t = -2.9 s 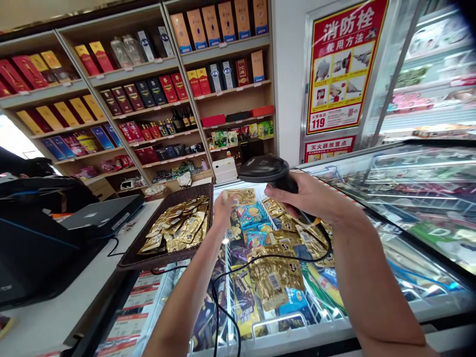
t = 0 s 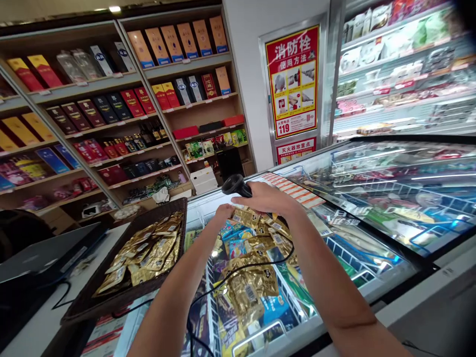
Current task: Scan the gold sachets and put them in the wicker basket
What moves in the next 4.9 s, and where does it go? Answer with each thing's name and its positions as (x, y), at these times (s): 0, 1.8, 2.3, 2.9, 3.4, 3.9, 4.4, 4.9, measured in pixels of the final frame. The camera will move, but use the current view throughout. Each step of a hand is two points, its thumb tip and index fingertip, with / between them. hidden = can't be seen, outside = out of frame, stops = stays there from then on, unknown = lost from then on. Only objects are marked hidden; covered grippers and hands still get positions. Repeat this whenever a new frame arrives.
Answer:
black barcode scanner: (238, 186) (246, 181) (250, 173) (237, 179) (210, 205) (207, 210) (215, 204) (241, 180)
gold sachet: hidden hidden hidden (223, 207) (187, 215) (185, 214) (165, 227) hidden
left hand: (240, 207)/(234, 208) (183, 214)/(178, 209) unknown
right hand: (231, 203)/(246, 202) (239, 195)/(253, 198) (242, 187)/(253, 188) (230, 192)/(242, 192) (203, 218)/(223, 224) (199, 225)/(223, 229) (206, 218)/(227, 222) (233, 193)/(246, 197)

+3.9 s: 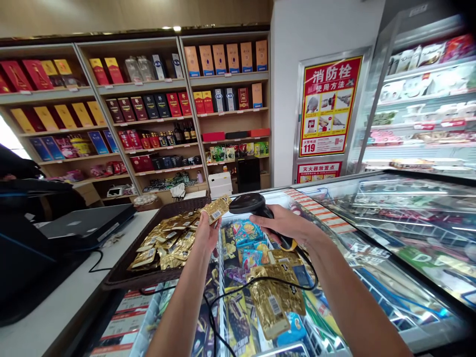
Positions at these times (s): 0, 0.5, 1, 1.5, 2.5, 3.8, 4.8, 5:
black barcode scanner: (255, 207) (263, 203) (287, 187) (293, 181) (269, 199) (261, 210) (270, 206) (284, 197)
gold sachet: (216, 209) (196, 217) hidden hidden hidden hidden hidden hidden
gold sachet: hidden hidden (277, 219) (271, 218) (224, 207) (219, 206) (173, 226) hidden
left hand: (204, 210)/(208, 204) (186, 213)/(196, 211) (268, 221)/(265, 220) (271, 223)/(263, 217) (211, 211)/(213, 209) (206, 208)/(210, 206) (166, 227)/(176, 222) (172, 215)/(184, 209)
right hand: (249, 219)/(266, 229) (256, 215)/(270, 223) (279, 197)/(289, 204) (285, 192)/(289, 195) (259, 211)/(273, 219) (252, 231)/(268, 236) (262, 222)/(277, 233) (274, 212)/(289, 224)

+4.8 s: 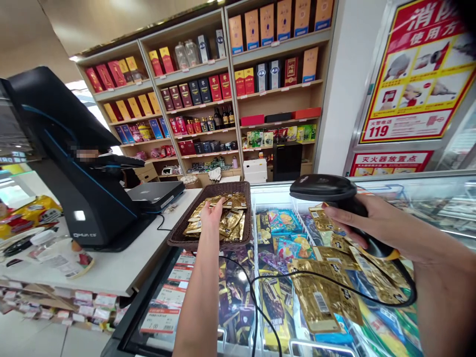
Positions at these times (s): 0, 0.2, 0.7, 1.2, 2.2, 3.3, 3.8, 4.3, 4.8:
black barcode scanner: (335, 194) (361, 185) (373, 172) (363, 175) (332, 193) (312, 213) (304, 221) (299, 224) (305, 216)
gold sachet: hidden hidden (327, 210) (309, 207) (253, 194) (253, 198) (251, 199) (249, 200) (224, 219)
left hand: (210, 202)/(218, 199) (216, 192)/(226, 188) (333, 215)/(319, 214) (306, 216)/(299, 209) (254, 189)/(250, 189) (251, 186)/(250, 189) (248, 187)/(248, 190) (244, 188)/(246, 191) (218, 203)/(214, 199)
right hand: (322, 211)/(339, 226) (343, 202)/(361, 219) (359, 186)/(373, 198) (352, 190)/(363, 197) (325, 208)/(334, 211) (315, 239)/(313, 228) (305, 246)/(301, 233) (301, 251)/(296, 236) (307, 244)/(309, 233)

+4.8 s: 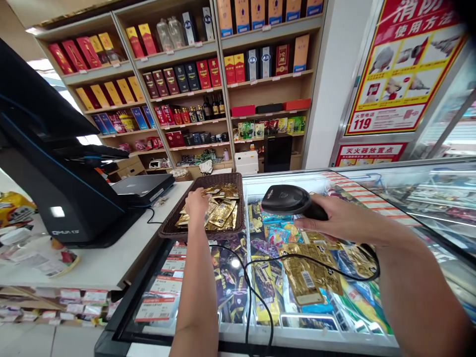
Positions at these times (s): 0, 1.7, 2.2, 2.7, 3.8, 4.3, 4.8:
black barcode scanner: (293, 202) (321, 176) (318, 183) (297, 195) (277, 196) (276, 199) (286, 193)
gold sachet: hidden hidden (291, 208) (254, 196) (242, 187) (240, 188) (226, 214)
right hand: (295, 228)/(297, 218) (318, 194)/(323, 197) (313, 205)/(322, 204) (296, 222)/(304, 218) (272, 212)/(283, 216) (270, 216)/(281, 219) (280, 209)/(290, 211)

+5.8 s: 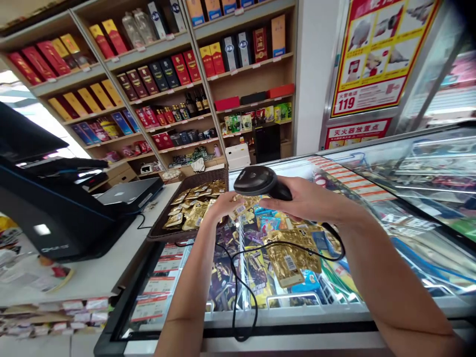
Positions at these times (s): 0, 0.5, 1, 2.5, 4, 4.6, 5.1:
black barcode scanner: (263, 184) (246, 198) (242, 204) (274, 175) (245, 216) (268, 195) (290, 165)
gold sachet: (245, 205) (212, 189) (212, 192) hidden hidden hidden hidden
gold sachet: hidden hidden hidden (282, 235) (208, 204) (202, 208) (202, 208)
left hand: (241, 199)/(238, 196) (211, 185)/(209, 194) (211, 186)/(210, 194) (274, 245)/(269, 237) (205, 183)/(206, 188) (241, 190)/(242, 188) (289, 248)/(280, 228)
right hand: (258, 204)/(263, 198) (241, 221)/(250, 213) (238, 230)/(244, 217) (265, 199)/(269, 188) (244, 240)/(249, 224) (273, 217)/(279, 205) (283, 192)/(295, 187)

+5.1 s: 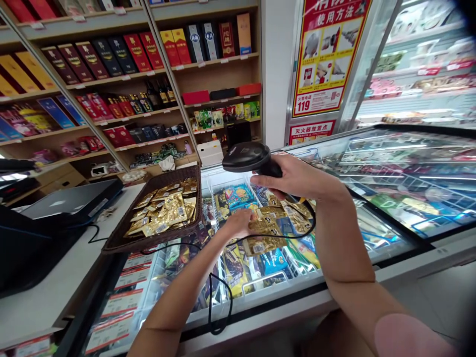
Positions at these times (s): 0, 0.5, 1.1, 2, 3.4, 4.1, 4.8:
black barcode scanner: (254, 161) (245, 170) (277, 221) (270, 249) (300, 249) (265, 265) (304, 247)
gold sachet: (259, 220) (244, 209) (229, 204) (152, 218) hidden hidden hidden
gold sachet: hidden hidden hidden (218, 230) (231, 211) (211, 223) (168, 207)
left hand: (260, 238)/(253, 222) (242, 218)/(234, 208) (219, 202)/(218, 204) (143, 217)/(144, 219) (228, 203)/(228, 211) (207, 218)/(209, 227) (165, 200)/(155, 195)
right hand: (249, 186)/(261, 181) (238, 183)/(253, 186) (265, 241)/(276, 238) (260, 272)/(275, 275) (294, 273)/(300, 273) (258, 299)/(267, 286) (298, 266)/(306, 263)

